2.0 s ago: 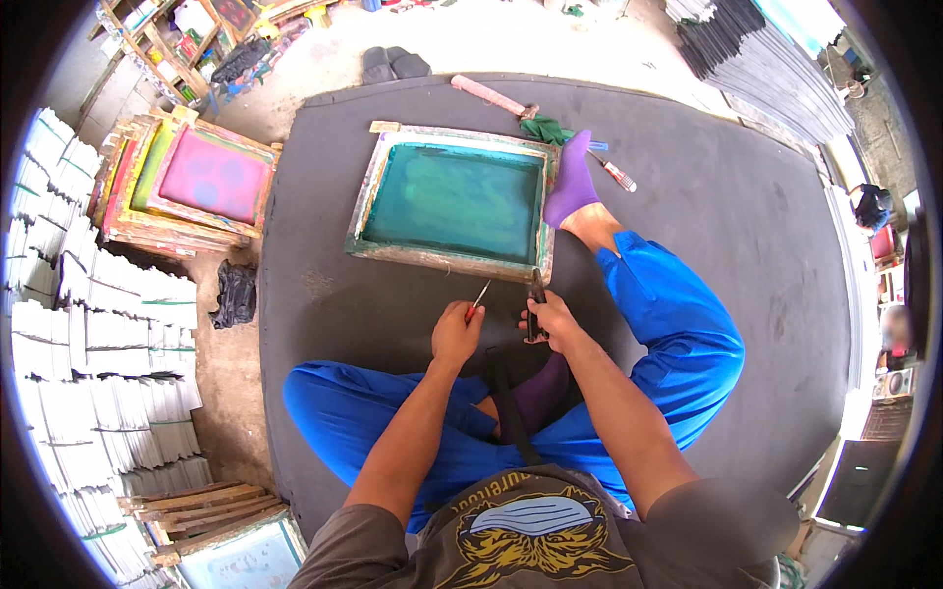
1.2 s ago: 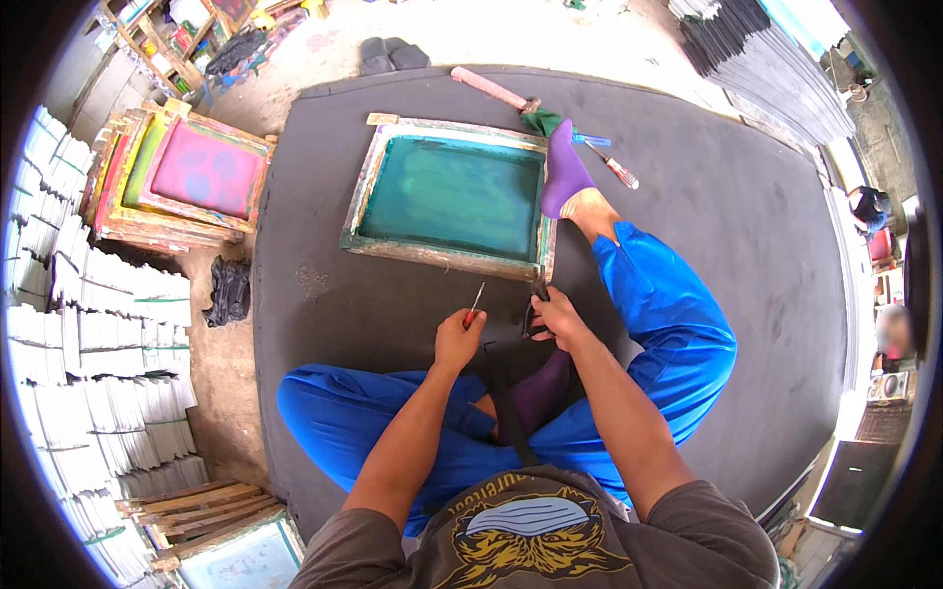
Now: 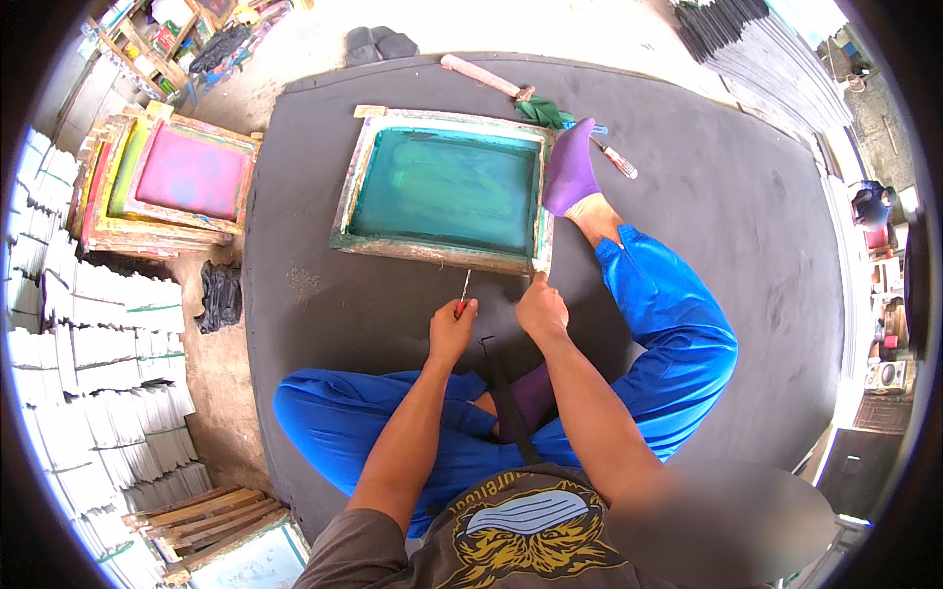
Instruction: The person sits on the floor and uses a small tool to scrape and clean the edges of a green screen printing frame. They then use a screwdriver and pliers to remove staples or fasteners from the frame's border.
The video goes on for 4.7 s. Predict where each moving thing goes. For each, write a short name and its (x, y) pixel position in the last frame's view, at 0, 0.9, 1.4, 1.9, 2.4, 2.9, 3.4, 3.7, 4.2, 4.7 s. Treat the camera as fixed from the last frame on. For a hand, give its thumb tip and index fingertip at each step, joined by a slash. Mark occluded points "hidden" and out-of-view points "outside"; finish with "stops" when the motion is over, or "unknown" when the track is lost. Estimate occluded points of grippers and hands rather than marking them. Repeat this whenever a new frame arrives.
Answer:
red-handled screwdriver: (463, 299) (425, 296) (355, 298) (374, 293) (389, 291) (424, 290) (351, 297) (345, 302) (395, 289) (406, 287)
black pliers: (533, 294) (469, 322) (524, 291) (530, 287) (526, 286) (461, 318) (499, 298) (524, 291) stops
left hand: (474, 301)/(471, 308) (446, 293)/(447, 297) (370, 286)/(375, 294) (384, 281)/(394, 290) (401, 281)/(410, 290) (444, 287)/(446, 288) (372, 283)/(372, 289) (357, 281)/(364, 291) (407, 279)/(415, 289) (418, 279)/(425, 291)
right hand: (533, 297)/(542, 279) (464, 337)/(465, 331) (515, 304)/(522, 293) (529, 295)/(534, 285) (522, 293)/(524, 290) (455, 330)/(455, 327) (490, 301)/(491, 301) (517, 289)/(523, 293) stops

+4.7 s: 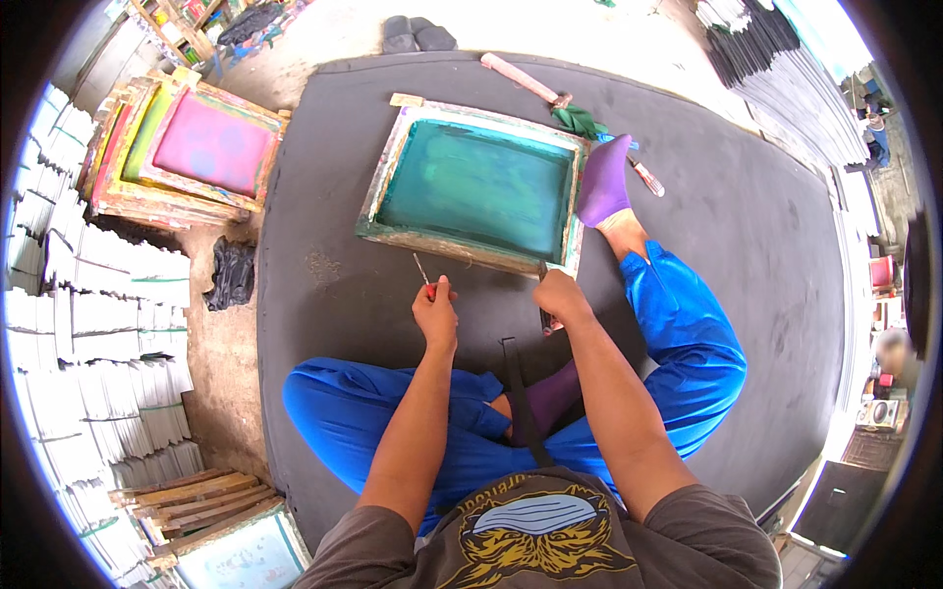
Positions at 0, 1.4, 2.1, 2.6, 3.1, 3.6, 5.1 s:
red-handled screwdriver: (427, 283) (447, 284) (389, 285) (387, 286) (444, 285) (440, 284) (426, 280)
black pliers: (545, 294) (487, 312) (499, 307) (543, 300) (549, 292) (541, 291) (468, 317)
left hand: (441, 276)/(447, 288) (467, 281)/(470, 282) (412, 275)/(410, 277) (403, 276)/(402, 274) (463, 283)/(464, 285) (459, 281)/(461, 283) (449, 279)/(450, 281)
right hand: (543, 292)/(543, 295) (483, 320)/(494, 312) (493, 304)/(487, 312) (535, 293)/(538, 293) (550, 292)/(555, 292) (541, 289)/(542, 294) (459, 322)/(455, 319)

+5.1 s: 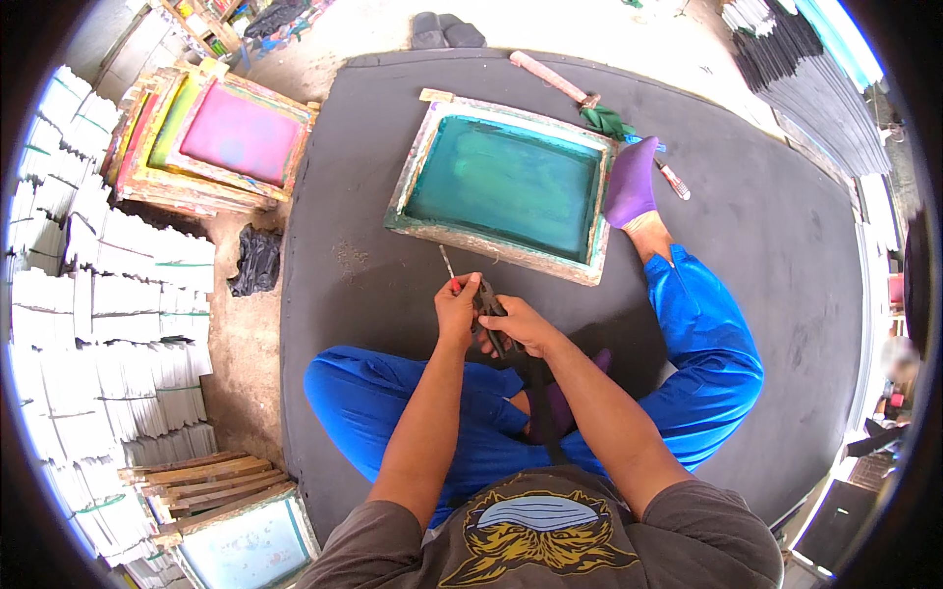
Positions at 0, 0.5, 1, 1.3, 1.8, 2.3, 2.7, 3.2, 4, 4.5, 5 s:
red-handled screwdriver: (452, 274) (389, 284) (402, 280) (410, 281) (452, 273) (426, 273) (402, 277) (419, 275) (458, 272) (395, 283) (405, 279)
black pliers: (492, 312) (555, 294) (557, 286) (556, 287) (533, 300) (487, 309) (550, 289) (552, 285) (497, 307) (539, 291) (546, 284)
left hand: (476, 274)/(477, 276) (404, 267)/(405, 270) (416, 269)/(418, 266) (424, 267)/(427, 267) (473, 269)/(474, 270) (444, 268)/(446, 275) (414, 262)/(423, 274) (432, 262)/(440, 274) (478, 270)/(479, 275) (414, 265)/(415, 272) (419, 261)/(426, 271)
right hand: (483, 317)/(480, 314) (544, 291)/(545, 291) (552, 285)/(561, 285) (550, 287)/(559, 286) (520, 302)/(523, 300) (481, 303)/(480, 312) (540, 283)/(543, 289) (541, 279)/(549, 291) (487, 306)/(486, 311) (530, 287)/(530, 290) (537, 279)/(547, 290)

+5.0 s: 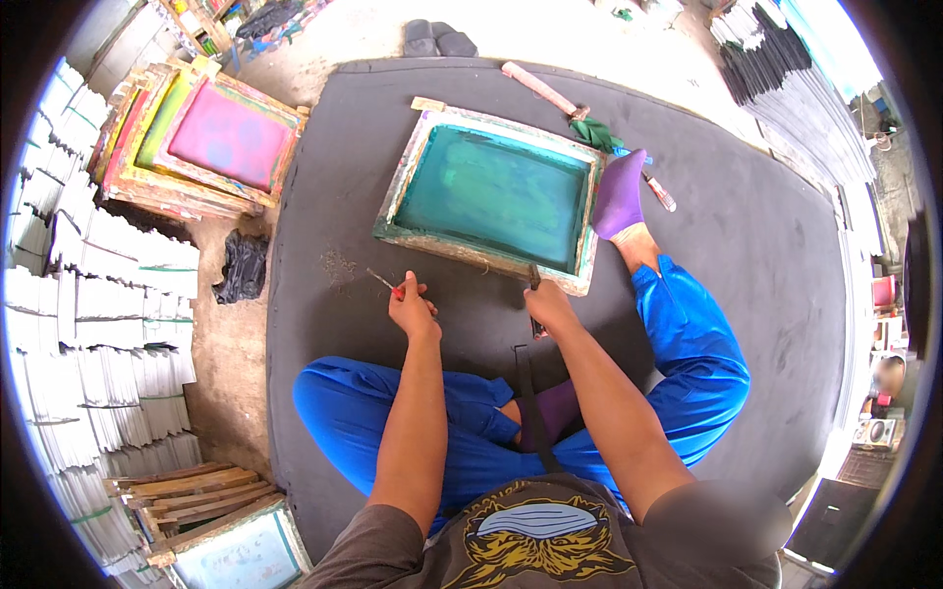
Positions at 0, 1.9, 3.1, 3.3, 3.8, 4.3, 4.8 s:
red-handled screwdriver: (393, 289) (389, 290) (438, 278) (433, 276) (374, 294) (389, 290) (426, 276)
black pliers: (535, 294) (527, 295) (479, 312) (474, 311) (521, 294) (519, 291) (512, 308)
left hand: (408, 271)/(414, 280) (395, 271)/(407, 284) (460, 276)/(462, 282) (451, 273)/(454, 279) (374, 276)/(392, 283) (391, 274)/(409, 281) (444, 271)/(448, 278)
right hand: (526, 290)/(535, 301) (521, 288)/(525, 298) (467, 310)/(466, 315) (465, 314)/(459, 314) (513, 294)/(518, 296) (513, 289)/(516, 293) (500, 302)/(501, 302)

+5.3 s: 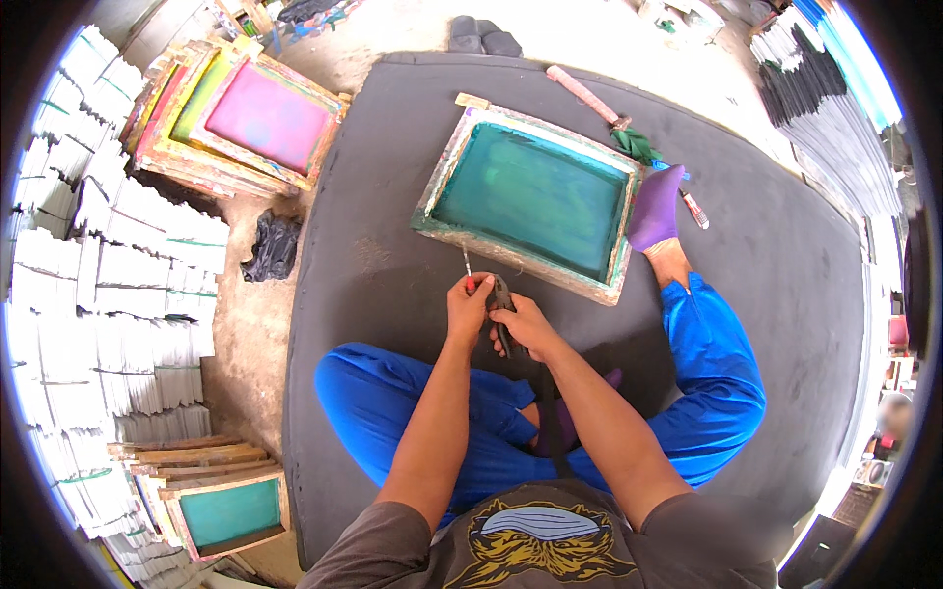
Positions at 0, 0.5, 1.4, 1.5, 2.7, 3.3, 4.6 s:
red-handled screwdriver: (469, 274) (407, 283) (422, 281) (422, 280) (400, 287) (417, 283) (433, 269)
black pliers: (504, 309) (536, 301) (547, 291) (547, 291) (539, 295) (538, 290) (473, 308)
left hand: (491, 277)/(492, 277) (429, 265)/(431, 274) (439, 263)/(442, 275) (439, 264)/(442, 275) (414, 263)/(423, 280) (427, 261)/(438, 278) (449, 264)/(453, 276)
right hand: (492, 311)/(491, 312) (525, 294)/(526, 292) (540, 288)/(542, 296) (539, 287)/(542, 293) (530, 288)/(531, 289) (528, 281)/(533, 291) (466, 309)/(461, 310)

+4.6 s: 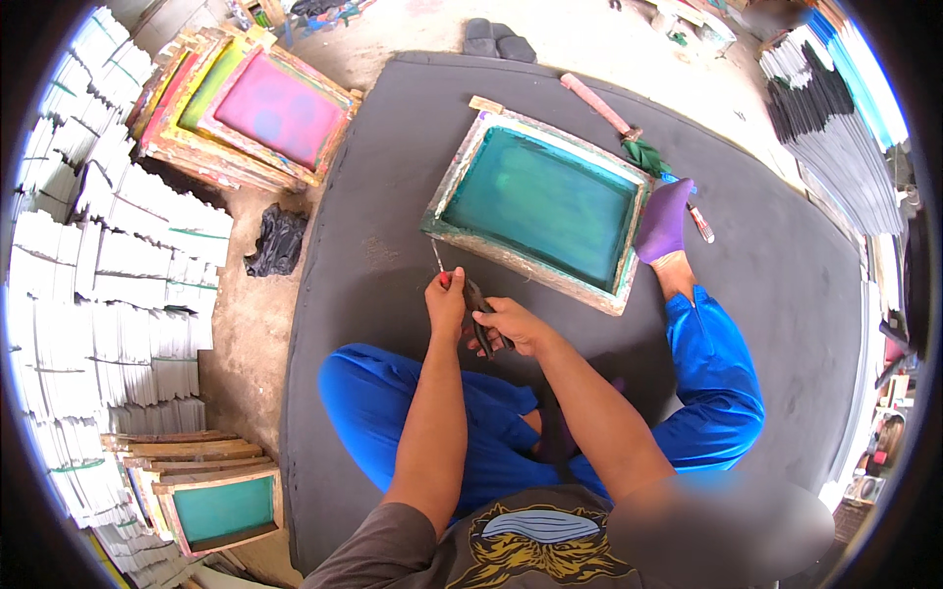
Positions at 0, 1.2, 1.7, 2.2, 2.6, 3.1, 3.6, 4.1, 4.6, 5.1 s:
red-handled screwdriver: (442, 271) (429, 277) (431, 278) (435, 277) (438, 280) (461, 275) (414, 286) (419, 284) (424, 283) (428, 284)
black pliers: (480, 312) (555, 295) (566, 295) (552, 295) (543, 293) (499, 313) (549, 296) (564, 293) (557, 292) (535, 293)
left hand: (459, 267)/(461, 279) (442, 263)/(449, 279) (444, 264)/(451, 278) (447, 264)/(456, 278) (451, 266)/(459, 280) (484, 272)/(483, 282) (419, 263)/(435, 278) unknown
right hand: (474, 313)/(468, 314) (546, 294)/(552, 300) (554, 286)/(558, 298) (545, 300)/(550, 301) (538, 301)/(551, 292) (495, 320)/(502, 315) (537, 287)/(540, 290) (546, 281)/(549, 288) (545, 293)/(549, 291) (532, 298)/(542, 289)

